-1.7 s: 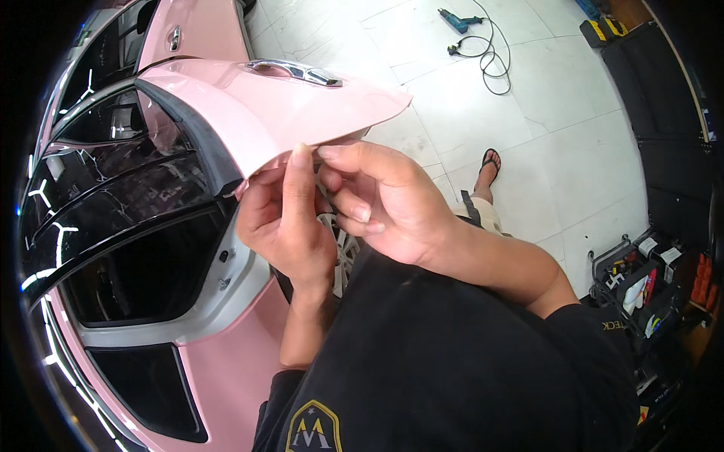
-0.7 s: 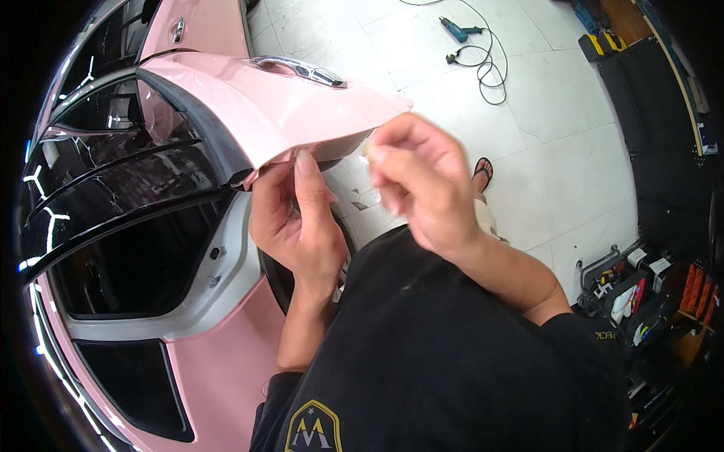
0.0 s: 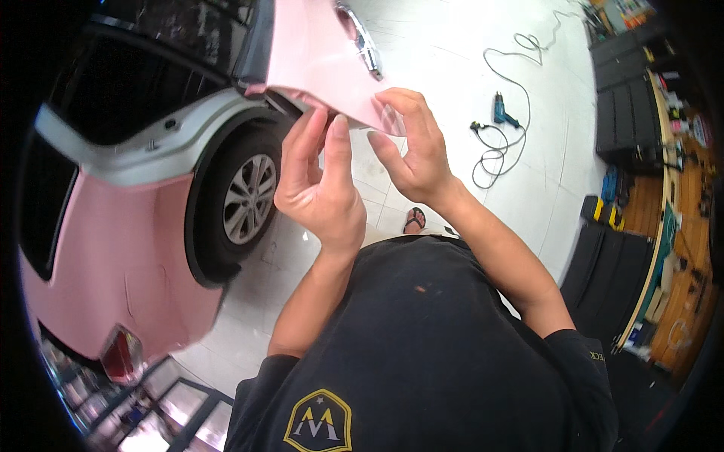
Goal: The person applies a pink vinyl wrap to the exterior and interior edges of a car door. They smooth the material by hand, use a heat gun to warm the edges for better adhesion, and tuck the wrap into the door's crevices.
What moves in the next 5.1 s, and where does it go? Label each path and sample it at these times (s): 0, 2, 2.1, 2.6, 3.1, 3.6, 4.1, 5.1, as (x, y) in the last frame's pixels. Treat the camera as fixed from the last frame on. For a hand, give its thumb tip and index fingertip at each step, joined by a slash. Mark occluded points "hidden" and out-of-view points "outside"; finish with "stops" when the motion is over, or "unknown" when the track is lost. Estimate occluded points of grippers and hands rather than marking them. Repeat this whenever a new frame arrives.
left hand: (338, 130)/(321, 106) (323, 85)/(311, 96) (322, 88)/(309, 100) (302, 94)/(312, 119) (320, 84)/(330, 113) (355, 96)/(346, 105) (355, 104)/(337, 110) (343, 125)/(333, 125)
right hand: (373, 134)/(382, 98) (366, 130)/(363, 88) (367, 131)/(364, 89) (369, 132)/(365, 92) (375, 128)/(373, 90) (376, 123)/(376, 88) (377, 124)/(374, 89) (381, 126)/(372, 93)

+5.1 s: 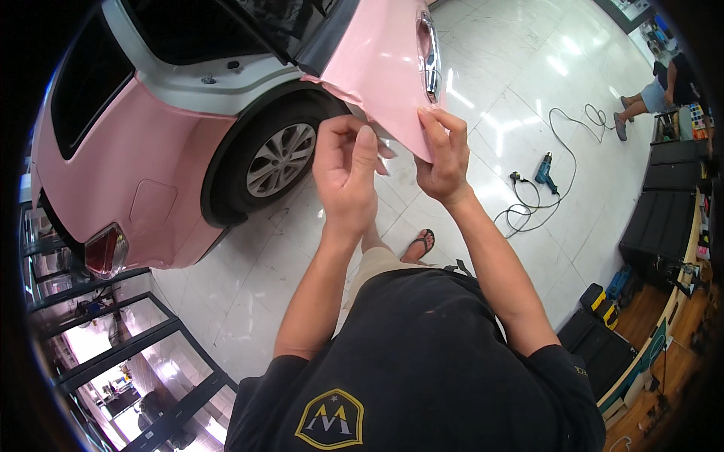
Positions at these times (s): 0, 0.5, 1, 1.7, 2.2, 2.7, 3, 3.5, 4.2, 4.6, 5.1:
left hand: (377, 131)/(370, 127) (384, 120)/(373, 121) (381, 120)/(373, 130) (381, 126)/(373, 130) (384, 127)/(372, 129) (380, 129)/(382, 136) (393, 131)/(384, 122) (386, 130)/(379, 138) (371, 141)/(372, 131) (386, 138)/(371, 129) (387, 132)/(382, 130)

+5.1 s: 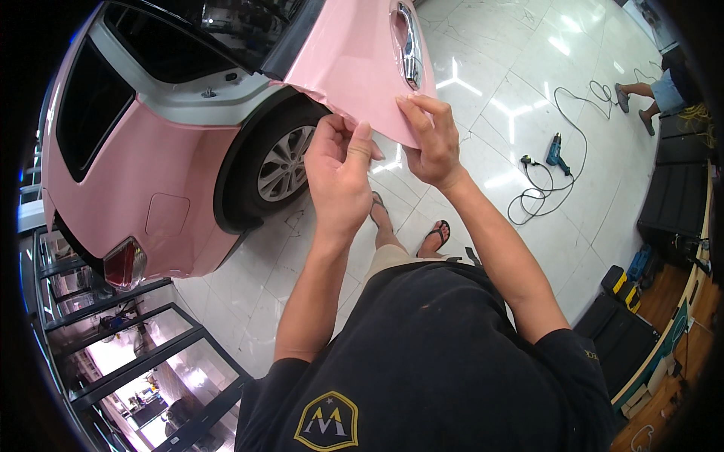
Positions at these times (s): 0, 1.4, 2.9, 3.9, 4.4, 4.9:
left hand: (366, 124)/(363, 123) (375, 129)/(363, 129) (378, 132)/(368, 131) (386, 138)/(370, 131) (387, 135)/(379, 130) (388, 142)/(369, 135)

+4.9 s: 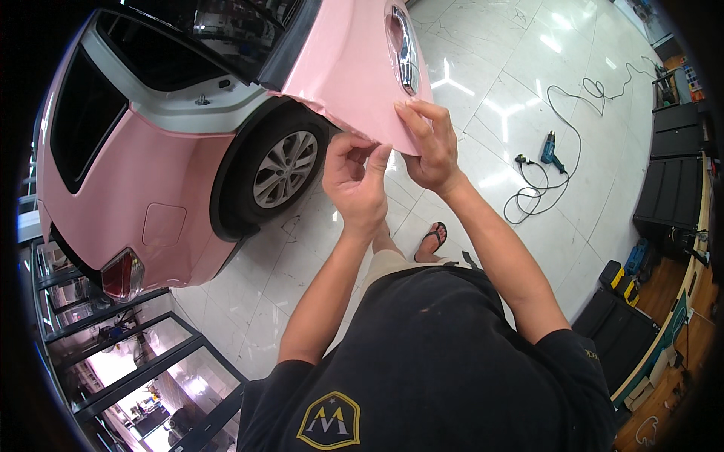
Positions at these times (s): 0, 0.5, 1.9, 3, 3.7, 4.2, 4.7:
pink-wrapped rear car door: (348, 66) (350, 65) (348, 70) (392, 130) (392, 128) (393, 128) (387, 129)
left hand: (387, 149)/(368, 141) (390, 147)/(378, 141) (386, 153)/(381, 149) (382, 112)/(392, 120) (371, 100)/(380, 110) (387, 105)/(395, 122) (374, 110)/(383, 119)
right hand: (397, 138)/(398, 105) (398, 137)/(399, 105) (401, 143)/(400, 108) (414, 115)/(409, 92) stops

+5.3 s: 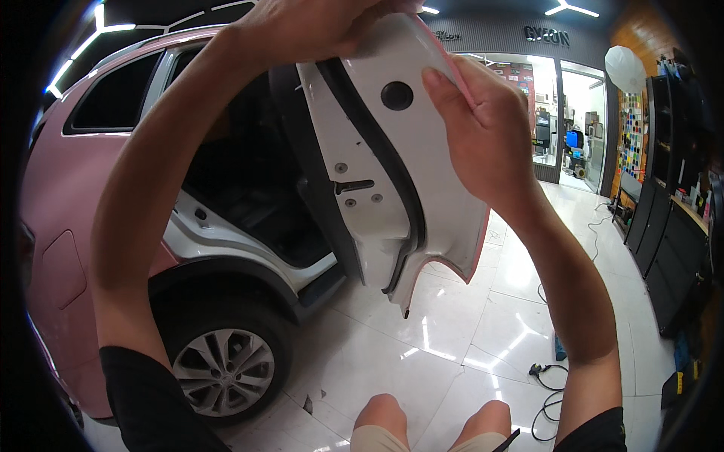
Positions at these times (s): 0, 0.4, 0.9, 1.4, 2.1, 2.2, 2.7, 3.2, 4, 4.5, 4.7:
pink-wrapped rear car door: (394, 156) (396, 156) (400, 158) (402, 157) (412, 168) (417, 171) (413, 175) (415, 174) stops
left hand: (403, 9)/outside (401, 18)/(412, 9) (408, 30)/(400, 10) (419, 11)/(407, 2) (438, 19)/(415, 40) (430, 17)/(424, 43) (392, 6)/(401, 24) (438, 16)/(424, 45) (415, 5)/(408, 53) (421, 32)/(424, 47) (416, 26)/(421, 34)
right hand: (430, 74)/(431, 76) (434, 77)/(430, 78) (434, 78)/(425, 68) (436, 78)/(432, 73) (439, 82)/(423, 65) (443, 82)/(429, 67) (440, 79)/(429, 71) (430, 81)/(422, 69) (442, 75)/(427, 62) (452, 77)/(434, 55) (450, 76)/(430, 57)

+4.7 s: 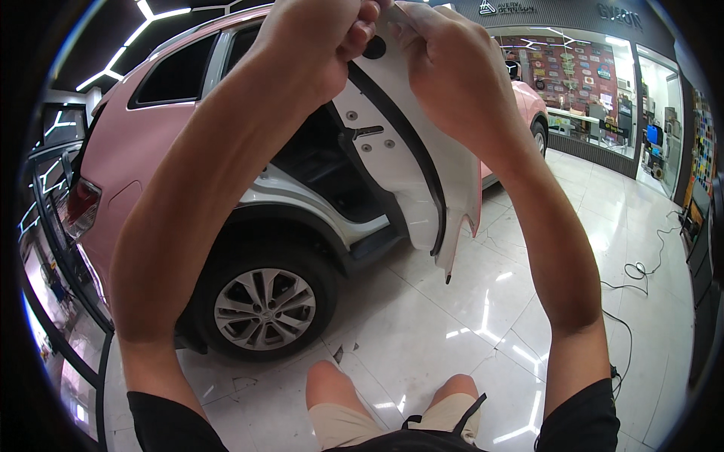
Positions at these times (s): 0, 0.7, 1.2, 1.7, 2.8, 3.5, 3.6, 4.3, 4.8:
pink-wrapped rear car door: (402, 122) (405, 121) (406, 123) (403, 122) (400, 125) (406, 115) (402, 115) (411, 121) (416, 125)
left hand: outside outside/(381, 18) outside outside/(401, 19) outside/(397, 29) (398, 7)/(399, 41) outside/(399, 38) outside/(406, 18) (419, 11)/(417, 47)
right hand: (419, 20)/(406, 7) (405, 35)/(390, 21) (410, 30)/(393, 12) (414, 28)/(406, 24) (401, 18)/(408, 28) (445, 89)/(431, 49) stops

